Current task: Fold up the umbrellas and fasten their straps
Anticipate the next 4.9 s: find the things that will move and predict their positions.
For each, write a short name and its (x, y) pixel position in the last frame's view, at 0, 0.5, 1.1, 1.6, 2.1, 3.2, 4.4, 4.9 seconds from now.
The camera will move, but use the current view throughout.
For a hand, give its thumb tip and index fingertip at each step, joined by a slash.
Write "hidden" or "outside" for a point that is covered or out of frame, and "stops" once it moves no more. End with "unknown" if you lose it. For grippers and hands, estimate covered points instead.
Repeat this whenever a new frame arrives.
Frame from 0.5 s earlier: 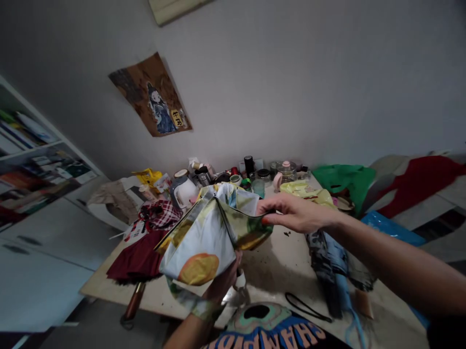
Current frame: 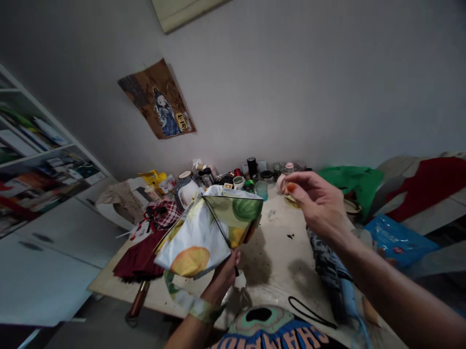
white, yellow and green fruit-print umbrella: (213, 231) (217, 227) (218, 226) (214, 226) (211, 227) (214, 221) (212, 221) (217, 221)
right hand: (284, 186)/(281, 184) (252, 240)/(248, 236) (250, 236)/(248, 241) (252, 241)/(250, 225) (264, 238)/(250, 229) (260, 211)/(261, 210) (256, 228)/(258, 228) (244, 234)/(244, 213)

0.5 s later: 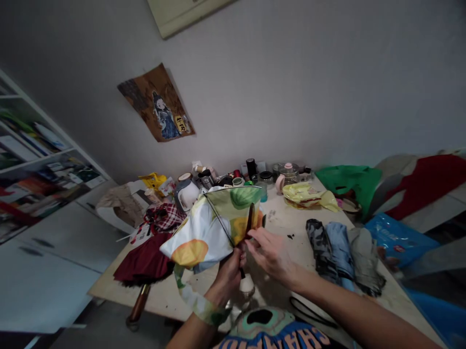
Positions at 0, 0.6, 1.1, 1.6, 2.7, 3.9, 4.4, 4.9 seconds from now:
right hand: (251, 240)/(248, 236) (249, 236)/(247, 241) (251, 241)/(249, 225) (263, 238)/(249, 229) (259, 212)/(260, 211) (255, 229)/(258, 228) (244, 235)/(244, 214) (255, 229)/(257, 234)

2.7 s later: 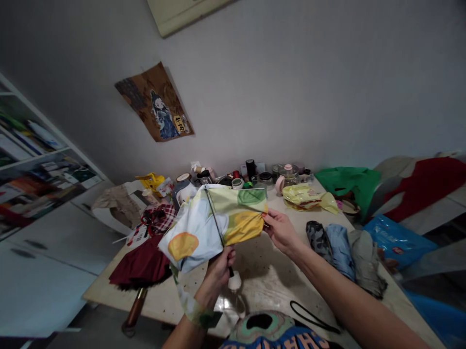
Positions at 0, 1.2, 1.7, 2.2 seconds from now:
right hand: (260, 215)/(261, 214) (256, 233)/(259, 232) (245, 239)/(244, 217) (256, 232)/(258, 238)

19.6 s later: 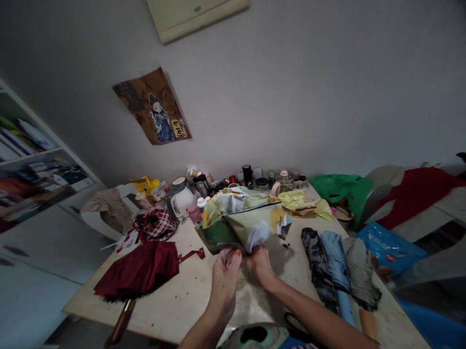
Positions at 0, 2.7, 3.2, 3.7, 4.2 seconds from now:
white, yellow and green fruit-print umbrella: (240, 221) (231, 238) (231, 236) (229, 242) (227, 242)
left hand: (241, 248)/(239, 244) (225, 239)/(225, 237) (235, 240)/(227, 229) (225, 248)/(226, 243) (233, 251)/(228, 243)
right hand: (246, 252)/(243, 246) (240, 289)/(239, 290) (240, 272)/(231, 262) (231, 280)/(237, 282) (238, 285)/(232, 272)

